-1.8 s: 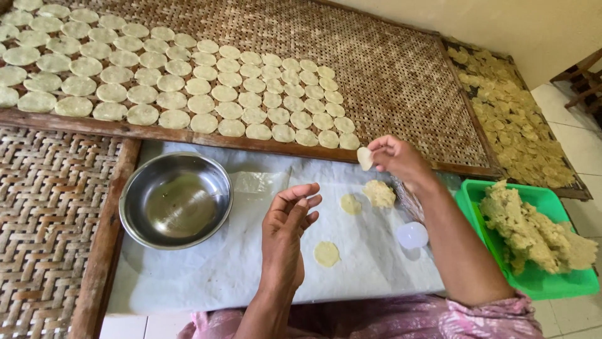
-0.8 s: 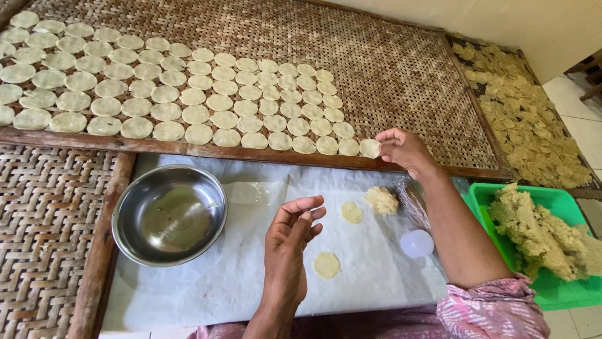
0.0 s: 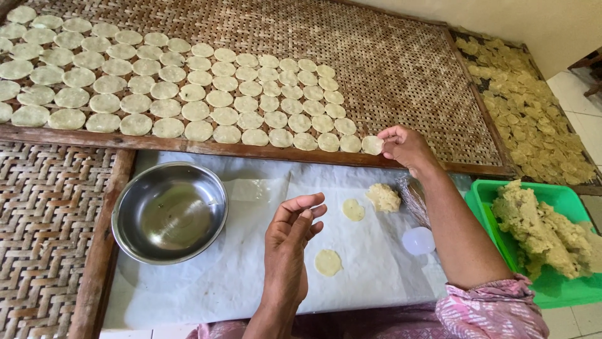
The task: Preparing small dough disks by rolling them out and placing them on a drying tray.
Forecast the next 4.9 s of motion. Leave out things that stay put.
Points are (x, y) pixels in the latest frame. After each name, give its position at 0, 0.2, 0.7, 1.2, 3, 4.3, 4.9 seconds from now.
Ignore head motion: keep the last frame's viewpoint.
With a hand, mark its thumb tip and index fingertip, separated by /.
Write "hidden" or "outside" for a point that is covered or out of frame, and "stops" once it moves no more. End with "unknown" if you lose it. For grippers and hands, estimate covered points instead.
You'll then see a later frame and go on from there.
right hand: (383, 147)/(380, 138) (384, 148)/(379, 138) (388, 155)/(379, 141) (331, 268)/(336, 262) (358, 298)/(346, 282) (410, 213)/(401, 201) (428, 218)/(429, 212)

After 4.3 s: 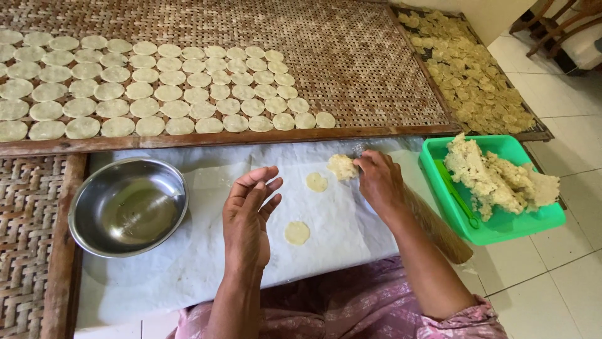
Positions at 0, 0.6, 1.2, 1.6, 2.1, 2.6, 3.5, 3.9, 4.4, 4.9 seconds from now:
thin round dough disk: (297, 233) (297, 233) (297, 233) (297, 233) (296, 230) (292, 228) (305, 197) (307, 196) (300, 189) (330, 123)
left hand: (260, 184)/(264, 173) (264, 183)/(264, 174) (270, 179)/(272, 173) (274, 183)/(274, 173) (271, 184)/(272, 174) (270, 186)/(273, 176) (276, 182)/(292, 177) (287, 186)/(296, 178) (283, 186)/(290, 175) (282, 187)/(289, 175)
right hand: (366, 173)/(357, 162) (381, 173)/(382, 168) (340, 234)/(340, 226) (306, 246)/(307, 232) (308, 236)/(302, 228) (301, 232)/(304, 225) (315, 193)/(306, 188) (326, 186)/(314, 186) (315, 184)/(307, 174) (331, 123)/(327, 116)

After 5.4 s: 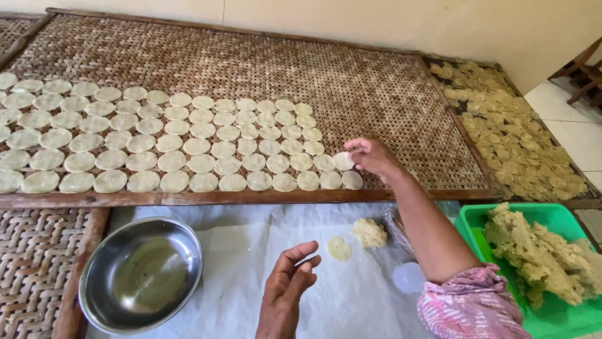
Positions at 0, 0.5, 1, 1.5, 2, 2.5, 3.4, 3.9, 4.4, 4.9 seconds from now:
thin round dough disk: (340, 248) (340, 248) (340, 248) (340, 248) (340, 248) (340, 248) (340, 244) (348, 242) (333, 260) (338, 267)
left hand: (308, 264)/(314, 248) (309, 263)/(315, 249) (309, 266)/(315, 248) (311, 266)/(317, 250) (309, 265)/(315, 250) (293, 261)/(299, 242) (304, 268)/(311, 249) (306, 263)/(306, 239) (301, 261)/(310, 238) (315, 264)/(321, 245)
right hand: (350, 159)/(345, 148) (353, 153)/(347, 144) (353, 158)/(346, 150) (353, 157)/(347, 150) (355, 160)/(347, 153) (350, 200)/(351, 200) (349, 246)/(350, 246) (360, 238)/(352, 234) (355, 254)/(343, 245) (343, 251)/(333, 233)

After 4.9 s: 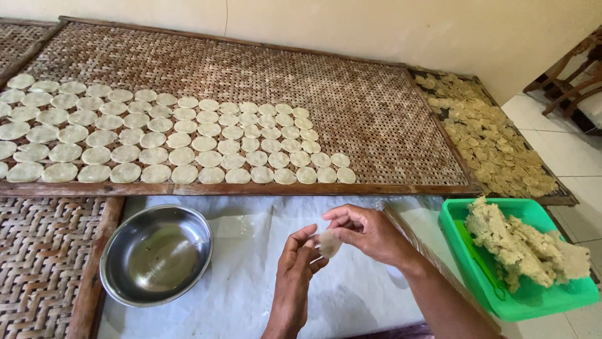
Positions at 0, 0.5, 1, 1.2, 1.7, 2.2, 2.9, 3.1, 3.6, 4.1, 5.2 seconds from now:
thin round dough disk: (329, 243) (336, 148) (326, 143) stops
small lump of dough scraps: (359, 219) (359, 219) (359, 219) (359, 219) (359, 219) (359, 219) (359, 219) (359, 219) (359, 219) (359, 219) (325, 262)
plastic-wrapped wooden rolling pin: (419, 243) (419, 243) (419, 243) (419, 243) (419, 243) (419, 243) (419, 243) (419, 243) (419, 243) (455, 260) (453, 263)
left hand: (309, 242)/(314, 228) (304, 240)/(306, 225) (301, 241)/(306, 228) (301, 242)/(306, 228) (302, 246)/(306, 232) (301, 246)/(307, 230) (301, 246)/(306, 231) (300, 244)/(305, 231) (291, 239)/(296, 225) (303, 240)/(307, 226) (301, 237)/(305, 223)
right hand: (335, 231)/(325, 217) (340, 145)/(338, 138) (333, 143)/(331, 135) (335, 142)/(333, 134) (331, 142)/(328, 134) (334, 143)/(331, 135) (332, 144)/(329, 138) (340, 144)/(332, 138) (399, 209)/(393, 197) (427, 268)/(433, 232) (329, 269)/(329, 243)

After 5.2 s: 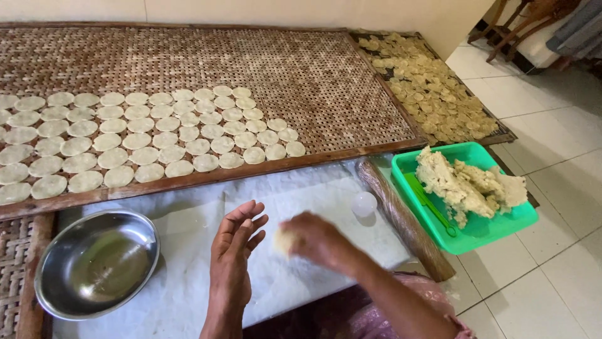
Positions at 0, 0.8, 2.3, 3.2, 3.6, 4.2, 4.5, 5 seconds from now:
small lump of dough scraps: (283, 241) (297, 253) stops
green plastic spatula: (428, 202) (428, 202) (507, 207) (519, 208) (522, 194) (494, 207) (494, 221) (511, 215)
large crumbly mass of dough: (466, 187) (466, 187) (466, 187) (466, 187) (456, 187) (454, 192) (452, 189) (457, 188)
left hand: (247, 222)/(253, 206) (268, 228)/(265, 232) (269, 226)/(273, 223) (270, 225)/(274, 222) (270, 228)/(275, 224) (276, 233)/(280, 232) (277, 234)/(282, 231) (280, 236)/(285, 233)
right hand: (289, 247)/(286, 222) (399, 219)/(404, 217) (508, 213)/(508, 202) (520, 217)/(504, 203) (522, 198)/(504, 190) (486, 214)/(482, 211) (488, 225)/(481, 219) (502, 212)/(499, 206)

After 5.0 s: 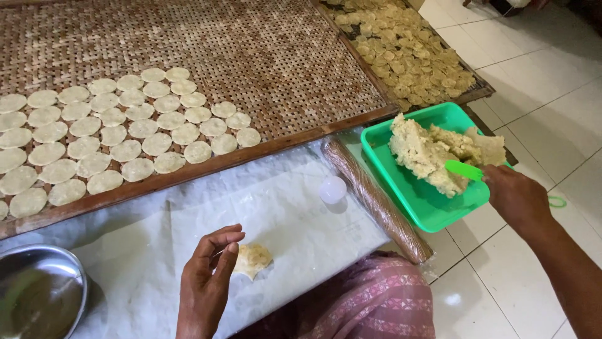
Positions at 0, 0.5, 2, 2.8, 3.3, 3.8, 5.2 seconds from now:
green plastic spatula: (495, 181) (492, 174) (495, 195) (465, 203) (495, 187) (445, 164) (450, 181)
small chunk of dough: hidden hidden hidden (423, 187) (418, 188) (418, 188) (377, 197)
large crumbly mass of dough: (437, 155) (435, 155) (443, 159) (447, 154) (454, 159) stops
left hand: (233, 243)/(240, 237) (232, 250)/(237, 243) (246, 251)/(250, 241) (245, 251)/(250, 241) (245, 244)/(250, 236) (228, 243)/(233, 234) (208, 249)/(215, 236)
right hand: (485, 179)/(482, 172) (485, 179)/(470, 167) (475, 191)/(479, 191) (445, 194)/(450, 201) (481, 175)/(489, 161) (436, 173)/(445, 179) (375, 209)/(384, 175)

